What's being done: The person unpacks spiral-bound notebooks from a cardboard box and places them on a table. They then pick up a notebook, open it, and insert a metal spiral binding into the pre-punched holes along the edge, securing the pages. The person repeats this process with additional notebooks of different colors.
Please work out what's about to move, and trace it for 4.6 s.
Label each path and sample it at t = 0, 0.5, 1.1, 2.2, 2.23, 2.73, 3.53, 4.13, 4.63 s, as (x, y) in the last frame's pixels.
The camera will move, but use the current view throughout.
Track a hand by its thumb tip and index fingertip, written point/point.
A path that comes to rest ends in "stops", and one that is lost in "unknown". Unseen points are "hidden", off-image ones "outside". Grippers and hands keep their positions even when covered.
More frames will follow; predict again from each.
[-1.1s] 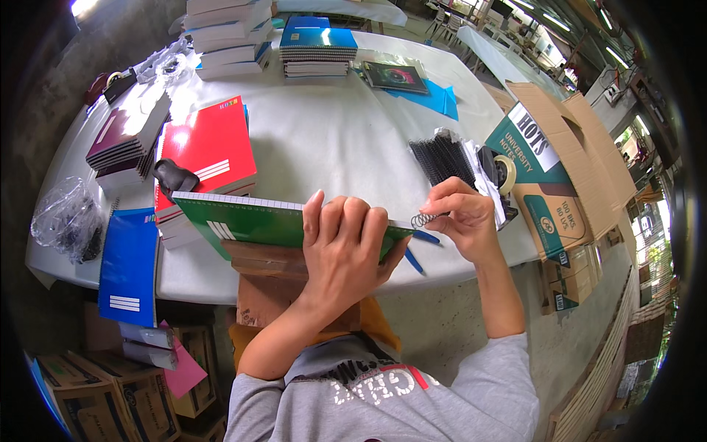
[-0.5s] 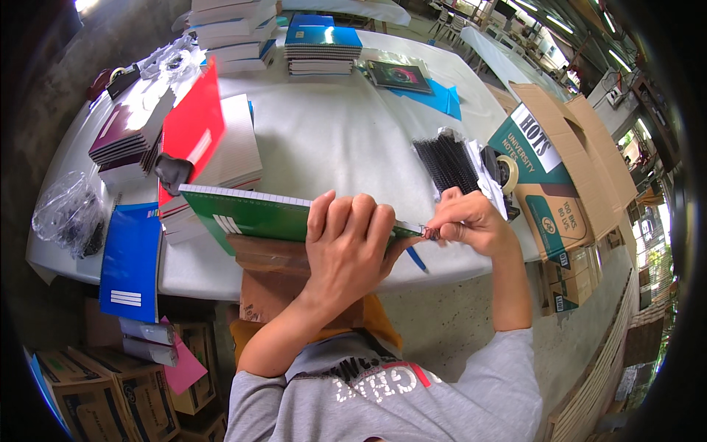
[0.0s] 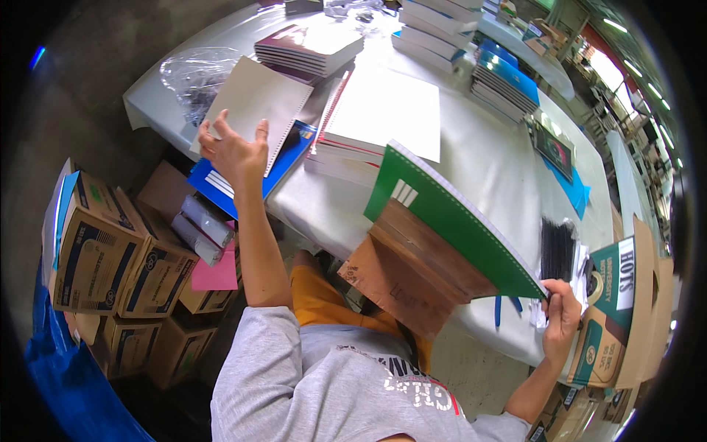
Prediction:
green notebook: (453, 227) (458, 223) (450, 221) (534, 245) (534, 245) (441, 217) (443, 216) (448, 214) (474, 232)
black spiral binding coil: hidden hidden hidden hidden hidden (529, 302) (533, 315) (544, 293) (534, 266)
red notebook cover sheet: (256, 108) (263, 125) (381, 74) (387, 107) stops
dark gray rubber pad: (405, 118) (405, 118) (405, 118) (558, 367) (562, 373) (543, 312) (558, 294) (558, 261) (556, 231)
left hand: (262, 122)/(216, 115) (242, 139)/(187, 135) (372, 112)/(386, 107) (512, 294)/(553, 248) (535, 331)/(582, 295) (506, 288)/(500, 263) (504, 288)/(521, 245) (514, 270)/(554, 213) (481, 237)/(454, 186)
right hand: (545, 297)/(546, 286) (542, 284)/(545, 285) (530, 280)/(546, 282) (540, 400)/(598, 285) (537, 408)/(589, 287) (538, 311)/(543, 297) (530, 281)/(537, 273) (529, 227)/(523, 218) (527, 215)/(533, 208)

